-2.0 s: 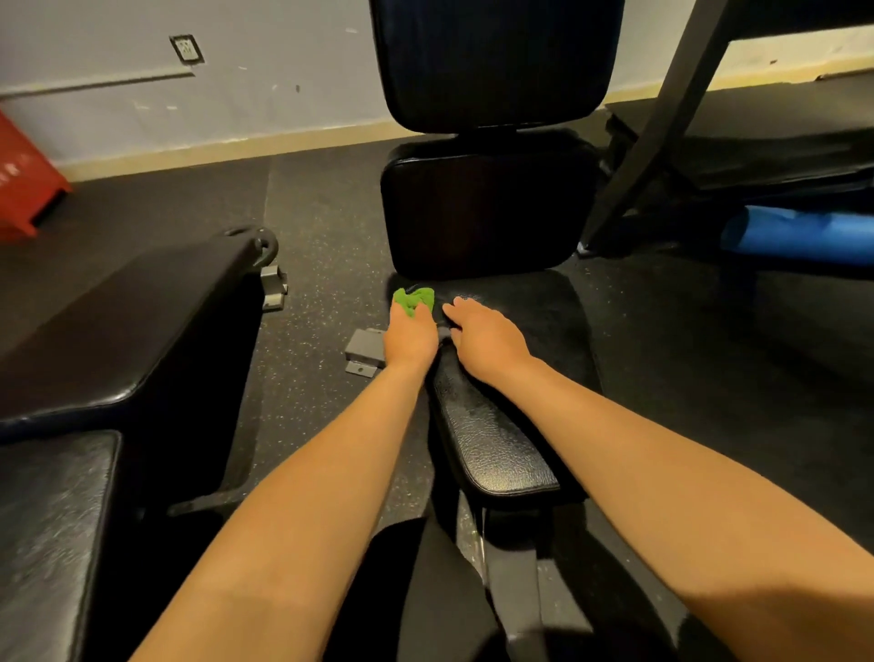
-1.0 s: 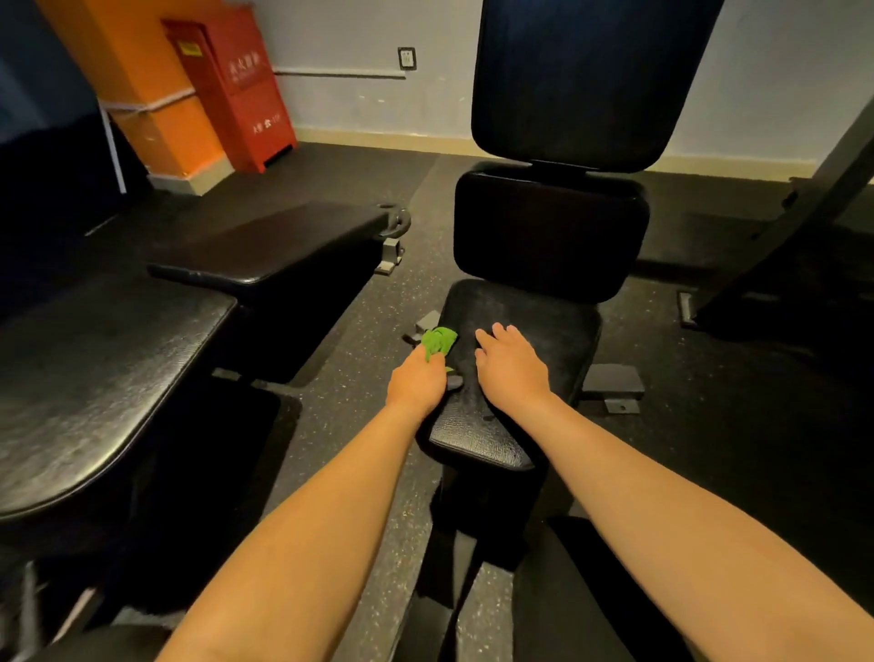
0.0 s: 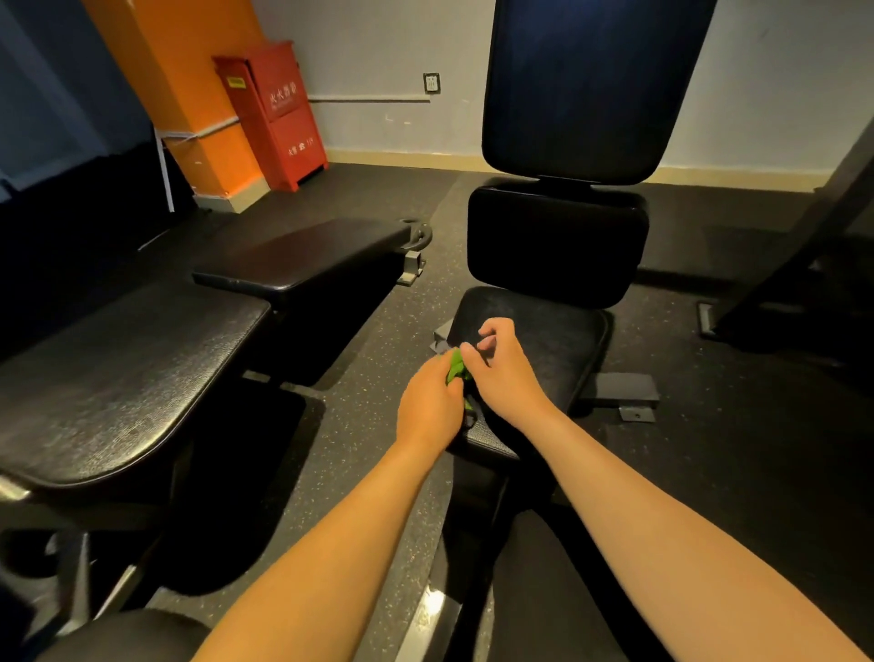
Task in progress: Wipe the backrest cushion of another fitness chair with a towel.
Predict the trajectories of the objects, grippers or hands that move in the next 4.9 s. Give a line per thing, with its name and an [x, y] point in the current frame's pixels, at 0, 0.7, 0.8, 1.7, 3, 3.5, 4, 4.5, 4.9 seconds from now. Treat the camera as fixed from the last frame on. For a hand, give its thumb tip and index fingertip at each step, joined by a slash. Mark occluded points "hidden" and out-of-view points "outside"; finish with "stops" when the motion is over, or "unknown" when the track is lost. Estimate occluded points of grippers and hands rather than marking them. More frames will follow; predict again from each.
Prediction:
green towel: [457, 369] [460, 308] [466, 302] [530, 300] [552, 341] [560, 345] [591, 327] [610, 316] [581, 359]
left hand: [453, 372]/[461, 346] [462, 345]/[452, 318] [460, 345]/[452, 317] [460, 343]/[460, 321] [540, 354]/[539, 330] [538, 353]/[535, 338] [540, 354]/[544, 329] [541, 354]/[546, 328] [543, 360]/[538, 340]
right hand: [466, 346]/[474, 333] [466, 332]/[455, 305] [481, 327]/[463, 301] [526, 324]/[524, 310] [570, 359]/[540, 342] [570, 373]/[542, 350] [600, 353]/[580, 318] [603, 334]/[584, 314] [583, 385]/[559, 370]

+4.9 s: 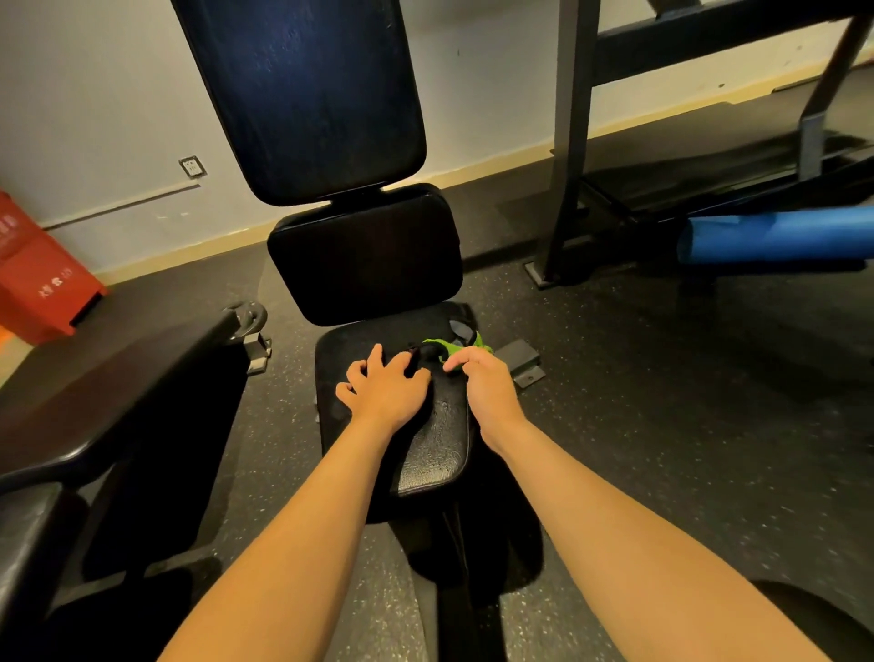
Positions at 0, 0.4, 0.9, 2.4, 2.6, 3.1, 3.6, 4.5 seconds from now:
green towel: [455, 348] [447, 385] [395, 376] [362, 390] [422, 360] [337, 408] [330, 430] [422, 426]
left hand: [422, 369]/[409, 353] [395, 386]/[400, 377] [339, 411]/[327, 385] [344, 420]/[323, 400] [337, 424]/[322, 405] [328, 455]/[333, 429] [330, 463]/[342, 442] [327, 478]/[322, 444]
right hand: [469, 372]/[441, 370] [463, 409]/[428, 412] [369, 400]/[339, 392] [379, 399]/[344, 385] [439, 371]/[421, 353] [350, 412]/[322, 405] [347, 434]/[318, 423] [451, 440]/[425, 412]

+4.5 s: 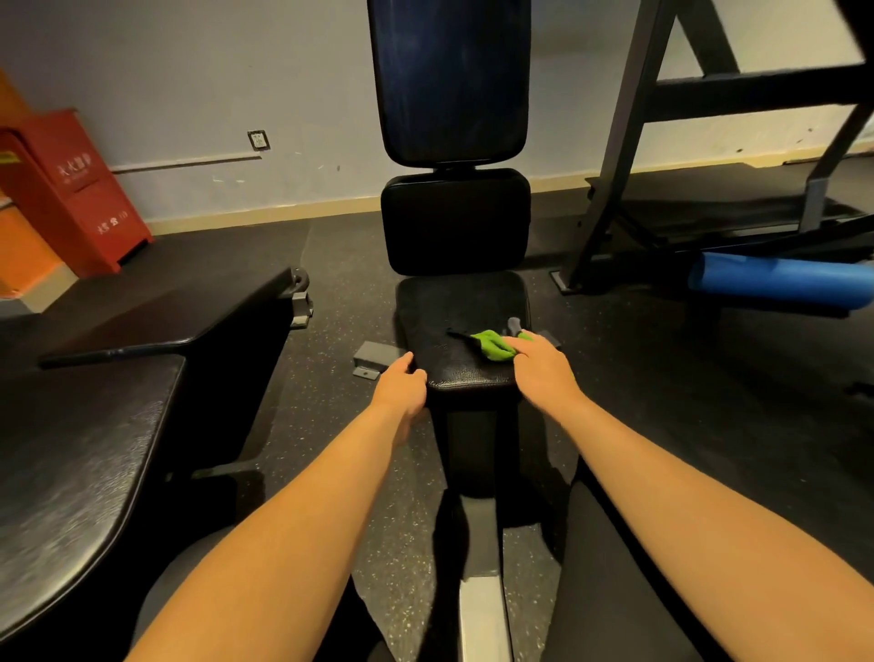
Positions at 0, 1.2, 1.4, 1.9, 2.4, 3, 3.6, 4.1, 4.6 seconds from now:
green towel: [500, 344] [423, 379] [436, 374] [468, 366] [483, 368] [515, 314] [493, 353] [484, 316] [489, 305]
left hand: [418, 374]/[410, 354] [403, 370]/[423, 365] [412, 363]/[431, 361] [415, 363]/[428, 354] [435, 357]/[449, 343] [481, 357]/[477, 335] [470, 357]/[473, 345] [437, 349]/[415, 331] [435, 354]/[412, 345]
right hand: [524, 355]/[501, 335] [446, 405]/[421, 349] [463, 407]/[421, 359] [488, 393]/[473, 354] [499, 394]/[492, 367] [532, 327]/[524, 302] [507, 366]/[490, 350] [482, 325]/[474, 304] [499, 317]/[487, 298]

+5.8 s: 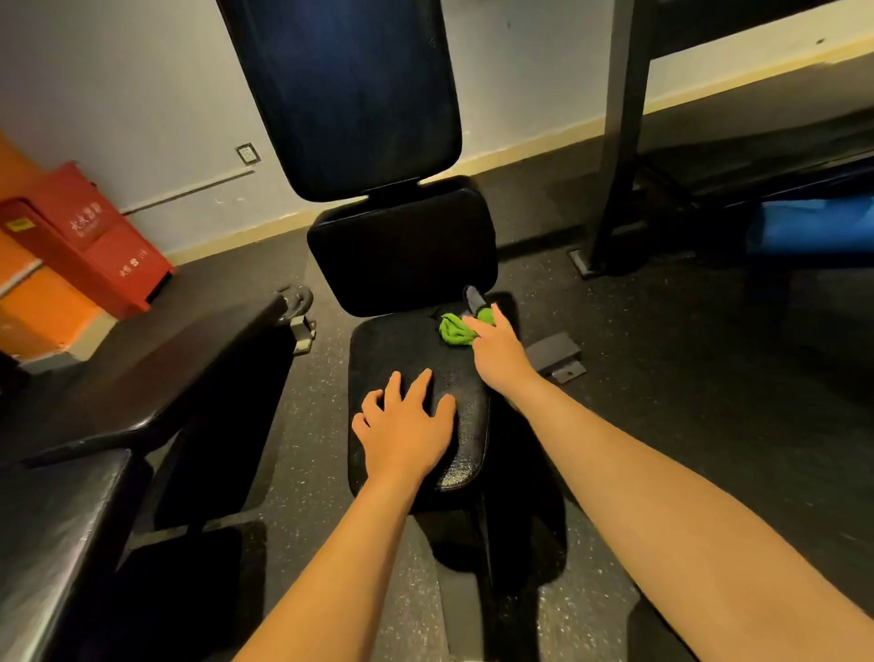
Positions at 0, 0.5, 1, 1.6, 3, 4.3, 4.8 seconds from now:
green towel: [464, 325] [473, 312] [465, 338] [489, 320] [440, 378] [390, 345] [384, 325]
left hand: [446, 393]/[425, 365] [448, 386]/[425, 360] [448, 381]/[423, 358] [450, 378]/[424, 358] [401, 402]/[401, 368] [372, 337]/[369, 312] [370, 326]/[369, 324]
right hand: [481, 341]/[468, 314] [494, 328]/[472, 302] [489, 351]/[463, 327] [497, 339]/[490, 317] [453, 393]/[436, 369] [382, 336]/[380, 319] [398, 324]/[396, 322]

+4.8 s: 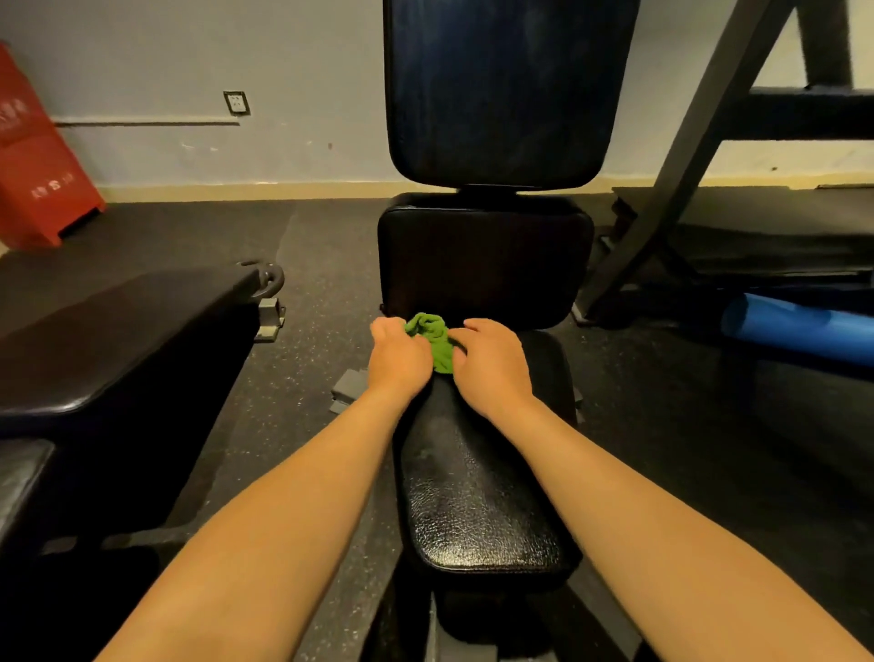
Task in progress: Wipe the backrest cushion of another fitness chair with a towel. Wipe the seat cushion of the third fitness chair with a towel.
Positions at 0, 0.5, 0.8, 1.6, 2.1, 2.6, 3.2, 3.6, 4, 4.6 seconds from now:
green towel: [433, 341] [416, 353] [426, 412] [455, 446] [443, 450] [496, 514] hidden hidden hidden hidden
left hand: [413, 339]/[406, 335] [395, 345]/[385, 354] [408, 422]/[399, 436] [433, 498]/[403, 423] [422, 517]/[404, 482] [454, 490]/[422, 483] unknown
right hand: [461, 346]/[452, 342] [441, 386]/[432, 362] [475, 441]/[449, 417] [494, 457]/[449, 432] [487, 461]/[443, 430] [523, 473]/[502, 485] unknown

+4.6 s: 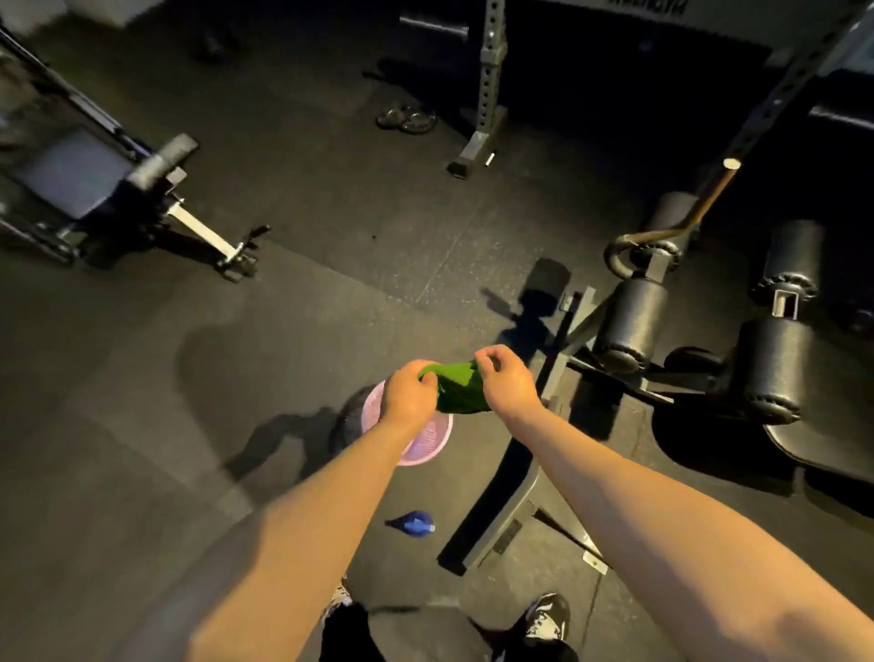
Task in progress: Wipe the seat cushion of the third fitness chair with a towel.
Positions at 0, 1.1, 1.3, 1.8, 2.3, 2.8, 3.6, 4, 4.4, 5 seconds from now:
green towel: [459, 386] [310, 17] outside outside outside outside outside outside outside outside
left hand: [425, 378]/[434, 372] outside outside outside outside outside outside outside outside outside
right hand: [483, 355]/[476, 359] outside outside outside outside outside outside outside outside outside

